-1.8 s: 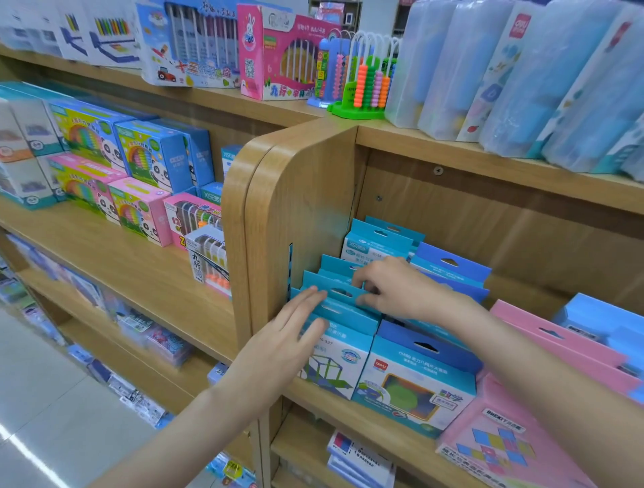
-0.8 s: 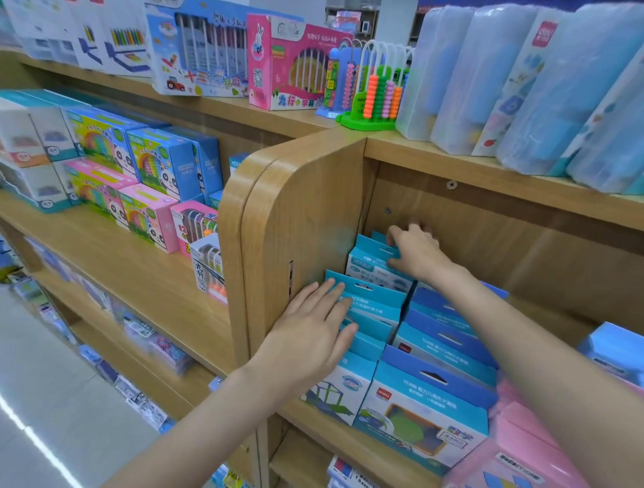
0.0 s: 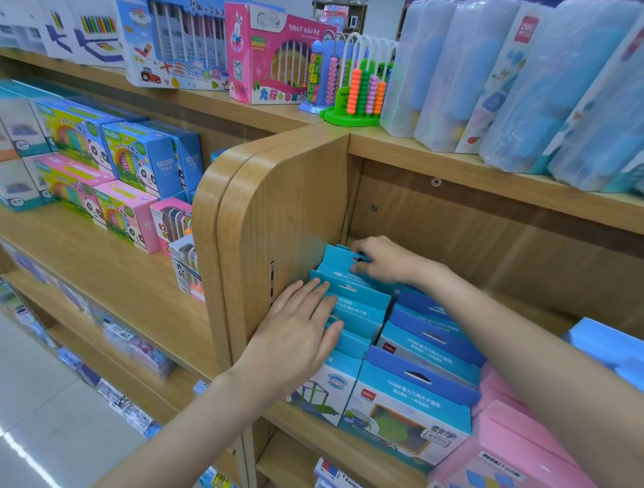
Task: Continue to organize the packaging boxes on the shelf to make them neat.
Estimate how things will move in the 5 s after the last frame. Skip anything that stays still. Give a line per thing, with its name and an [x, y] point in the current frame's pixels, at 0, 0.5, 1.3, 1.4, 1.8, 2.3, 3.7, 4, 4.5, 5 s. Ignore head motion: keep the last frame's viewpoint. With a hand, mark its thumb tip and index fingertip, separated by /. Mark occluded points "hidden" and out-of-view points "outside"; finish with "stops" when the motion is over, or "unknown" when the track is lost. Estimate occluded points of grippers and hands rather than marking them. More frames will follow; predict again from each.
teal and white geometry kit box: [330, 382] [329, 385] [333, 387] [332, 387] [320, 381] [317, 383] [280, 357] [326, 388] [324, 401] [326, 392]
teal hang-tab box: [344, 266] [346, 296] [337, 286] [337, 285] [333, 284] [332, 287] [348, 292] stops
teal hang-tab box: [344, 249] [333, 267] [335, 267] [333, 266] [327, 267] [325, 269] [356, 278] stops
left hand: [338, 311]/[325, 303] [336, 315]/[322, 303] [330, 340]/[323, 301] [322, 355]/[318, 310] [295, 385]/[308, 346] [301, 377]/[304, 349] [389, 401]/[384, 352] [369, 403]/[370, 334] [361, 401]/[364, 338] [363, 400]/[361, 340]
right hand: [348, 267]/[348, 262] [333, 285]/[337, 282] [344, 285]/[338, 282] [343, 288]/[335, 279] [339, 288]/[332, 283] [338, 290]/[332, 284] [381, 294]/[367, 279] [434, 353]/[425, 324] [416, 425]/[418, 362] [423, 421]/[425, 361]

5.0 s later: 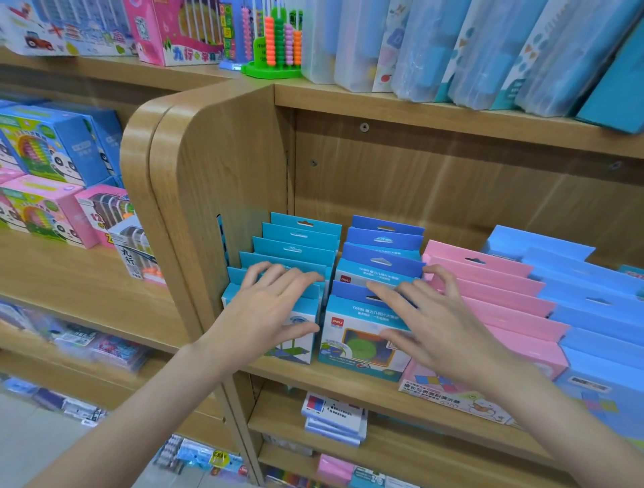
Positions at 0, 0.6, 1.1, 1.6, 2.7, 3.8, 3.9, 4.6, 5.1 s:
teal and white geometry kit box: [292, 324] [290, 326] [288, 325] [287, 326] [281, 328] [284, 332] [285, 333] [241, 316] [241, 316]
teal hang-tab box: [299, 237] [299, 237] [295, 241] [292, 239] [289, 241] [288, 241] [282, 240] [296, 242] [296, 242]
teal hang-tab box: [305, 224] [305, 224] [287, 224] [294, 226] [283, 226] [285, 226] [282, 224] [302, 228] [302, 228]
math kit box with purple tab: [383, 240] [383, 240] [383, 240] [383, 240] [383, 240] [383, 240] [383, 240] [383, 240] [369, 240]
math kit box with purple tab: [387, 226] [387, 226] [387, 226] [387, 226] [387, 226] [387, 226] [387, 226] [387, 226] [362, 226]
left hand: [325, 323]/[317, 277] [287, 333]/[288, 275] [280, 330]/[282, 275] [279, 335]/[278, 277] [267, 352]/[272, 307] [271, 345]/[273, 300] [269, 348]/[272, 302] [298, 361]/[308, 287] [300, 367]/[315, 279]
right hand: [379, 331]/[373, 282] [328, 261]/[309, 202] [320, 283]/[297, 235] [307, 253]/[289, 220] [305, 257]/[285, 235] [294, 251]/[283, 225] [287, 244]/[282, 227] [352, 236]/[349, 211] [376, 265]/[372, 239]

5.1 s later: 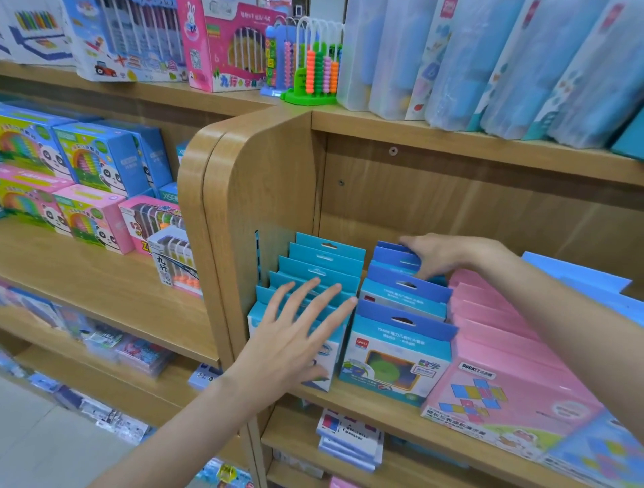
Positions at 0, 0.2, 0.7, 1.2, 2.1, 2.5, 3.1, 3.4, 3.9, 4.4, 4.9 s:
math kit box with purple tab: [396, 358] [396, 358] [396, 358] [396, 358] [400, 354] [399, 360] [397, 367] [397, 372] [381, 371] [378, 378] [379, 373]
math kit box with purple tab: [404, 293] [404, 293] [404, 293] [404, 293] [404, 293] [406, 305] [403, 312] [404, 314] [375, 307] stops
math kit box with purple tab: [396, 261] [395, 258] [389, 254] [399, 266] [401, 271] [395, 280] [395, 283] [395, 291] [387, 293] stops
math kit box with purple tab: [392, 248] [390, 245] [385, 240] [395, 248] [392, 253] [390, 264] [391, 266] [394, 274] [393, 286] stops
left hand: [323, 384]/[342, 297] [324, 380]/[343, 298] [324, 380]/[342, 297] [366, 363]/[361, 290] [365, 351]/[376, 303] [364, 354]/[378, 305] [367, 353]/[376, 310] [368, 358]/[376, 312] [323, 373]/[322, 325] [315, 364]/[319, 323] [314, 365]/[320, 323]
right hand: [401, 285]/[396, 260] [398, 285]/[390, 258] [393, 283]/[384, 256] [402, 268]/[396, 256] [412, 286]/[397, 276] [412, 297]/[395, 284] [410, 300]/[393, 288] [408, 308]/[391, 290] [383, 363]/[390, 323] [386, 391]/[385, 332] [384, 375]/[388, 324]

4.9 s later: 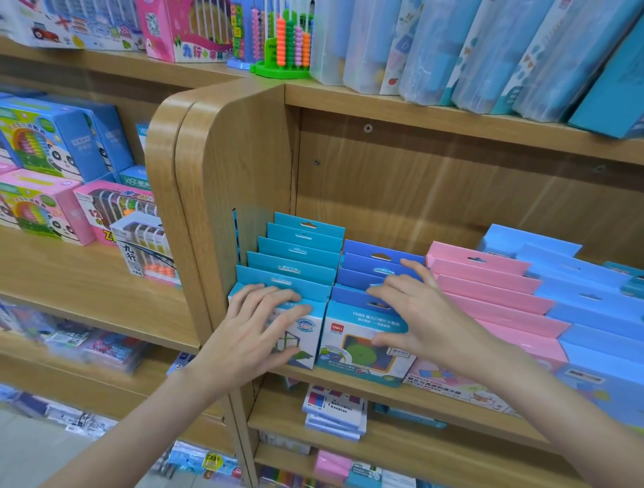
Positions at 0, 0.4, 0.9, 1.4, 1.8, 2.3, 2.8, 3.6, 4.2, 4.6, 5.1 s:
math kit box with purple tab: [356, 280] [356, 280] [356, 280] [364, 285] [363, 285] [382, 293] stops
math kit box with purple tab: [370, 267] [370, 267] [370, 267] [370, 267] [370, 267] [365, 266] [360, 267] [364, 272] [389, 275] stops
math kit box with purple tab: [380, 253] [380, 253] [380, 253] [380, 253] [380, 253] [358, 245] [357, 247] [364, 254] [369, 256] [382, 259] [382, 259]
pink cube-net kit box: [463, 384] [463, 384] [463, 384] [463, 384] [463, 384] [463, 384] [463, 384] [463, 384] [463, 384] [463, 384] [505, 373]
left hand: [300, 342]/[303, 301] [299, 343]/[303, 301] [340, 350]/[332, 303] [334, 348]/[330, 308] [333, 347]/[330, 307] [334, 347]/[330, 307] [334, 347]/[328, 305] [332, 347]/[330, 306] [307, 338]/[301, 302] [298, 330]/[290, 297] [398, 371]/[407, 289]
right hand: [368, 345]/[370, 297] [365, 342]/[364, 301] [369, 344]/[365, 300] [372, 282]/[380, 283] [369, 285]/[378, 287] [371, 268]/[378, 264] [366, 269]/[377, 271] [369, 276]/[379, 272] [380, 259]/[379, 258] [436, 271]/[434, 270] [488, 378]/[457, 272]

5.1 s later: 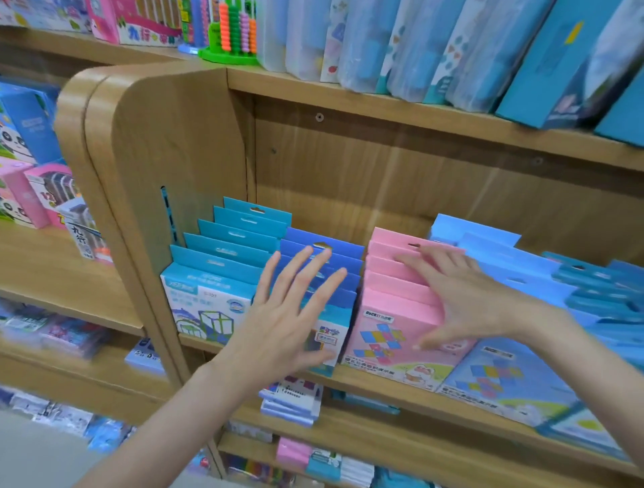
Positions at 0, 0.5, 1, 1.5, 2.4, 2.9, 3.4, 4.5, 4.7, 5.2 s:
pink cube-net kit box: [402, 342] [408, 355] [411, 353] [415, 354] [409, 355] [432, 360] [428, 360] [431, 363] [442, 362] [374, 330]
light blue cube-net kit box: [503, 382] [503, 382] [503, 382] [503, 382] [503, 382] [503, 382] [486, 375] [495, 384] [502, 386] [502, 386]
left hand: [330, 350]/[337, 270] [325, 356]/[335, 270] [370, 353]/[355, 273] [386, 358]/[384, 298] [380, 358]/[377, 302] [431, 363]/[432, 296] [416, 382]/[430, 295] [423, 384]/[431, 295] [463, 380]/[445, 293] [512, 391]/[481, 301]
right hand: [409, 355]/[392, 256] [409, 354]/[390, 270] [410, 332]/[396, 243] [413, 248]/[411, 255] [420, 249]/[412, 253] [526, 332]/[505, 280] [509, 375]/[504, 277] [508, 393]/[519, 282] [539, 373]/[540, 271] [516, 284]/[508, 272]

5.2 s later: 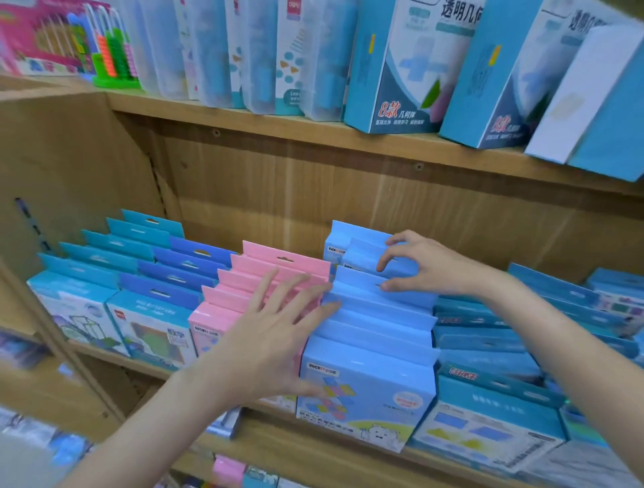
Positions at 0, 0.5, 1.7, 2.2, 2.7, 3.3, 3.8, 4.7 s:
light blue cube-net kit box: [370, 259] [361, 267] [363, 268] [379, 276] stops
light blue cube-net kit box: [354, 237] [354, 237] [354, 237] [360, 246] [375, 252] [370, 260] [379, 259] [379, 259]
left hand: [334, 396]/[332, 306] [325, 394]/[324, 320] [330, 388]/[330, 310] [329, 387]/[331, 309] [327, 390]/[330, 311] [323, 391]/[330, 309] [340, 388]/[339, 300] [415, 415]/[420, 323]
right hand: [378, 289]/[376, 277] [376, 287]/[404, 283] [402, 274]/[372, 283] [385, 235]/[373, 238] [401, 245]/[376, 246] [381, 263]/[373, 258] [441, 266]/[430, 260] [493, 441]/[465, 327]

